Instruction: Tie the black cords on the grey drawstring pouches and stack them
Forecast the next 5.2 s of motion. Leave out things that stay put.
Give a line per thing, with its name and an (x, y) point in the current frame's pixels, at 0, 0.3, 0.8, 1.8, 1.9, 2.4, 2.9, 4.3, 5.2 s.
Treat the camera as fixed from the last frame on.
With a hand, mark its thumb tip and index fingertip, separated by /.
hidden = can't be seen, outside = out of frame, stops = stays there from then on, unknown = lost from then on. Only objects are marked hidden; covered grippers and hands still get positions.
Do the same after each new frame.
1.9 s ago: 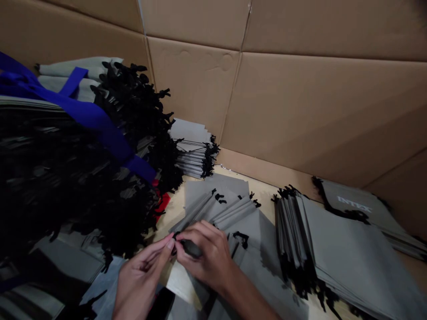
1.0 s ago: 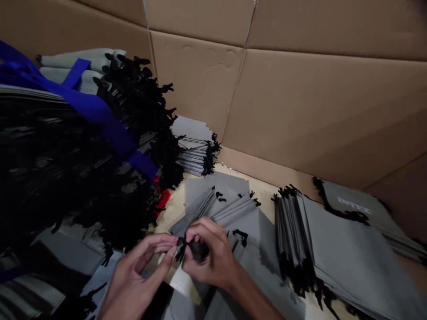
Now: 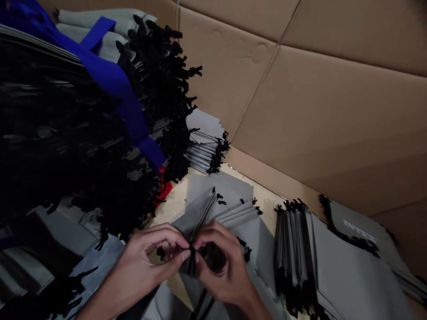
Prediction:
left hand: (186, 249)/(188, 251) (186, 248)/(188, 253) (180, 256)/(186, 254) (186, 249)/(182, 252) (185, 247)/(181, 249) (177, 249)/(180, 249) (169, 261)/(177, 259) (184, 260)/(183, 259) (176, 262)/(185, 265)
right hand: (197, 257)/(194, 251) (197, 258)/(193, 252) (195, 262)/(192, 256) (196, 249)/(191, 244) (195, 249)/(190, 244) (189, 256)/(186, 250) (190, 264)/(184, 258) (189, 265)/(180, 261) (196, 271)/(191, 267)

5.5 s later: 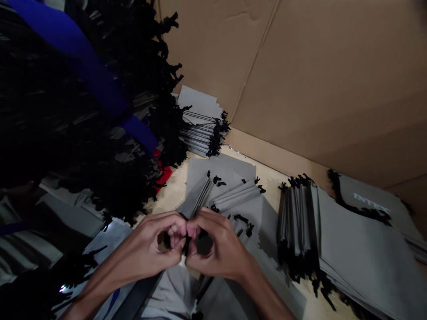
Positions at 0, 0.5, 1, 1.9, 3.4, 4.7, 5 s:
grey drawstring pouch with black cord: (197, 202) (199, 200) (198, 200) (192, 197) stops
left hand: (176, 241)/(187, 241) (191, 232)/(191, 234) (185, 223)/(187, 222) (172, 222)/(175, 222) (174, 222)/(172, 223) (171, 221)/(170, 218) (167, 216)/(170, 216)
right hand: (194, 246)/(190, 243) (192, 238)/(192, 237) (191, 231)/(189, 229) (179, 225)/(174, 223) (181, 219)/(177, 226) stops

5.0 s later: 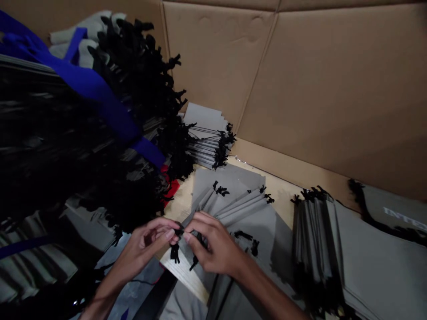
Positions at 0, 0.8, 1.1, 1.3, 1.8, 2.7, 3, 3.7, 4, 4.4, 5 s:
left hand: (174, 232)/(177, 230) (175, 227)/(172, 230) (175, 231)/(179, 226) (178, 233)/(182, 234) (177, 238)/(180, 236) (181, 234)/(183, 216) (181, 235)/(182, 229) (178, 225)/(174, 219) (177, 224)/(171, 215) (190, 224)/(185, 205) (200, 218)/(196, 203)
right hand: (186, 237)/(184, 242) (188, 233)/(185, 242) (186, 234)/(185, 243) (187, 234)/(185, 241) (185, 240)/(182, 248) (184, 235)/(180, 241) (183, 234)/(180, 242) (192, 232)/(180, 219) (242, 269)/(224, 248) (251, 280)/(244, 265) (250, 262)/(240, 248)

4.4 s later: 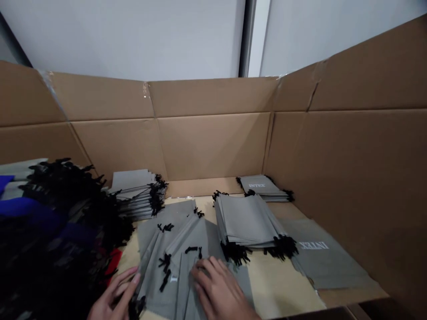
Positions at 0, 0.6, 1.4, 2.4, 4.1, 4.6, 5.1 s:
grey drawstring pouch with black cord: (149, 260) (149, 260) (149, 260) (149, 260) hidden hidden (147, 269)
left hand: (141, 274)/(138, 268) (152, 266)/(148, 258) (187, 241)/(190, 243) (120, 276)/(127, 272) unknown
right hand: (201, 282)/(192, 275) (199, 271)/(189, 266) (197, 243)/(190, 236) (188, 240)/(185, 238) unknown

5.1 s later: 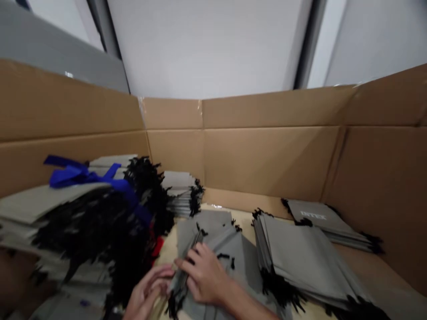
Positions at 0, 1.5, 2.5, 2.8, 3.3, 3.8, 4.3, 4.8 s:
grey drawstring pouch with black cord: (185, 264) (194, 262) (194, 263) (195, 264) (195, 261) (197, 259) (196, 261) (195, 267)
left hand: (167, 282)/(170, 274) (179, 307)/(178, 295) (184, 304)/(178, 310) (186, 305)/(181, 307) (178, 301)/(184, 297) (182, 301)/(184, 297) (180, 315)/(186, 305) (187, 310)/(187, 314)
right hand: (188, 281)/(175, 264) (197, 278)/(192, 279) (188, 296)/(187, 297) (189, 296)/(187, 298) (196, 292)/(190, 290) (195, 292)/(188, 290) (194, 300)/(185, 298) (186, 307)/(185, 315)

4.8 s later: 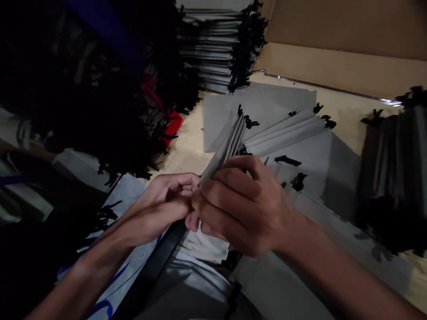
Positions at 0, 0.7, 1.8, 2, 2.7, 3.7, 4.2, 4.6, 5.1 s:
grey drawstring pouch with black cord: (219, 158) (218, 150) (222, 153) (225, 147) (215, 148) (218, 149) (239, 138) (238, 141) (240, 130)
left hand: (199, 205)/(199, 213) (187, 196)/(194, 192) (194, 207)/(196, 204) (196, 191)/(196, 194) (178, 201)/(185, 192) (183, 194)/(188, 192) (202, 167)/(203, 165) (203, 178)/(198, 175) (173, 160)/(186, 155)
right hand: (195, 212)/(194, 219) (207, 196)/(193, 194) (204, 204)/(192, 201) (207, 199)/(198, 195) (191, 199)/(178, 184) (192, 188)/(193, 194) (203, 168)/(206, 166) (212, 170)/(208, 175) (203, 166)/(201, 169)

